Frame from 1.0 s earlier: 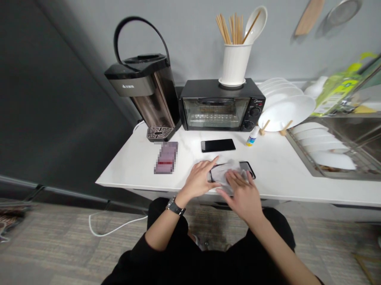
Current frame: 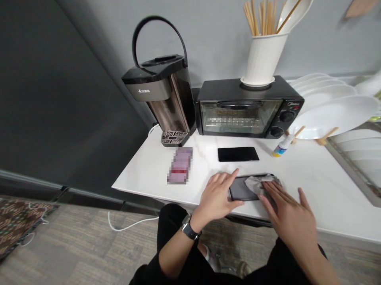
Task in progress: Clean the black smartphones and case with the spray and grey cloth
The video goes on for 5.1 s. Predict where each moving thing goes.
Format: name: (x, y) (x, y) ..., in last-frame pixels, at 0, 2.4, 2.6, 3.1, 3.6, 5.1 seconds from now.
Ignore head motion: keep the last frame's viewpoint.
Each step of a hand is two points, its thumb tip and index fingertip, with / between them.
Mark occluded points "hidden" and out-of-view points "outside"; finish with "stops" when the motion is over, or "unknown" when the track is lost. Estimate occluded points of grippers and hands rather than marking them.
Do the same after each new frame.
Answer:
grey cloth: (260, 186) hidden (259, 200) (260, 191) (237, 187) (247, 189)
left hand: (246, 205)/(239, 169) (247, 209)/(238, 170) (242, 205)/(237, 170) (241, 203)/(238, 168) (234, 198)/(230, 174) (242, 204)/(233, 187)

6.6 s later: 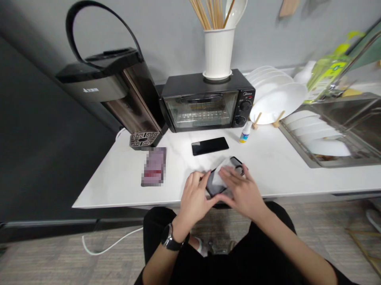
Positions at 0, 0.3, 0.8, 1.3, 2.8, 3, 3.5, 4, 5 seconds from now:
grey cloth: (224, 173) (229, 169) (219, 179) (213, 182) (213, 182) (231, 166) (230, 170) (216, 183) (226, 170)
right hand: (216, 198)/(217, 174) (215, 196)/(217, 173) (215, 193)/(215, 176) (212, 200)/(212, 181) (212, 199)/(213, 178) (215, 187)/(216, 172) (226, 190)/(225, 174) (216, 199)/(216, 177) (218, 188)/(219, 172)

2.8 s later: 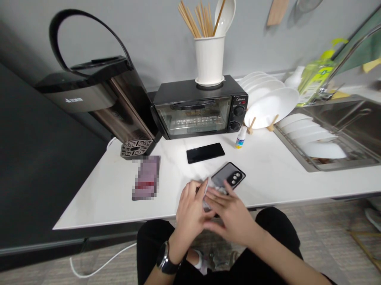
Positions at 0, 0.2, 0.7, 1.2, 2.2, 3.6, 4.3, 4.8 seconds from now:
grey cloth: (210, 192) (229, 174) (228, 179) (214, 193) (223, 179) (228, 184) (213, 189) (227, 178)
right hand: (210, 211)/(210, 188) (212, 198)/(214, 181) (224, 201)/(223, 183) (214, 211)/(213, 187) (216, 199)/(216, 181) (224, 200)/(224, 184) (211, 205)/(211, 185) (217, 198)/(217, 181)

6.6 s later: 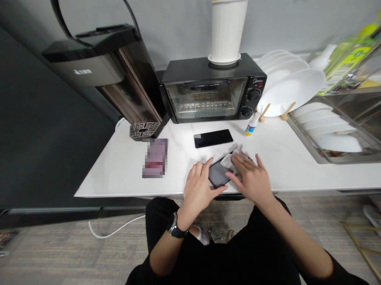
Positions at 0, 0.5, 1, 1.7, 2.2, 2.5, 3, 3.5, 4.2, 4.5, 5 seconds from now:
grey cloth: (234, 159) (220, 171) (219, 177) (232, 162) (213, 176) (231, 171) (237, 160) (237, 162) (227, 170) (220, 174) (217, 170)
left hand: (222, 186)/(212, 159) (222, 185)/(211, 159) (223, 184)/(212, 158) (221, 184)/(212, 158) (221, 183)/(212, 158) (223, 184)/(212, 158) (221, 185)/(214, 162) (220, 183)/(211, 156) (222, 183)/(212, 158) (216, 180)/(213, 158) (213, 179)/(214, 158)
right hand: (220, 181)/(222, 165) (219, 181)/(219, 166) (223, 188)/(222, 172) (221, 182)/(221, 165) (217, 190)/(215, 171) (227, 186)/(227, 171) (227, 180)/(227, 164) (223, 173)/(224, 162) (224, 188)/(222, 173) (214, 193)/(218, 175) (206, 190)/(207, 173)

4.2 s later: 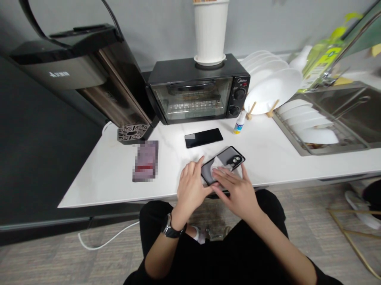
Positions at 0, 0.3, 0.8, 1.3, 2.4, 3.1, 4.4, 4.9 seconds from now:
grey cloth: (218, 169) (212, 172) (209, 169) (209, 169) (227, 162) (209, 171) (227, 156) (206, 172)
left hand: (214, 182)/(204, 157) (209, 179)/(205, 157) (205, 178)/(205, 157) (208, 179)/(206, 156) (214, 182)/(209, 154) (214, 184)/(209, 152) (211, 178)/(205, 158) (206, 173)/(201, 156)
right hand: (216, 186)/(214, 172) (207, 192)/(210, 174) (199, 189)/(199, 173) (200, 194)/(200, 175) (214, 181)/(216, 162) (209, 199)/(208, 173) (219, 171)/(220, 156) (207, 186)/(201, 171)

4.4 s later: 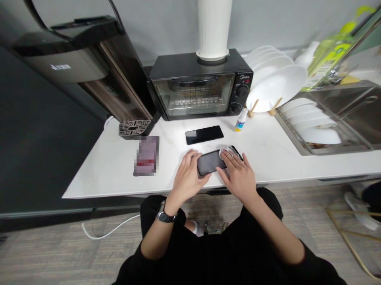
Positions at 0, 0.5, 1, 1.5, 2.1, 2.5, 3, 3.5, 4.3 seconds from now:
grey cloth: (227, 153) (205, 168) (239, 157) (208, 165) (215, 158) (227, 152) (213, 160) (226, 154) (229, 149)
left hand: (210, 175)/(204, 155) (205, 169)/(201, 152) (207, 169)/(208, 164) (203, 172)/(208, 169) (203, 170)/(208, 167) (206, 168)/(209, 163) (203, 169)/(205, 169) (206, 168)/(211, 161) (207, 167)/(210, 162)
right hand: (218, 168)/(219, 153) (206, 182)/(200, 167) (252, 167)/(244, 154) (215, 174)/(201, 157) (215, 173)/(212, 153) (229, 161)/(224, 142) (222, 167)/(212, 152) (222, 166)/(224, 145) (225, 161)/(224, 144)

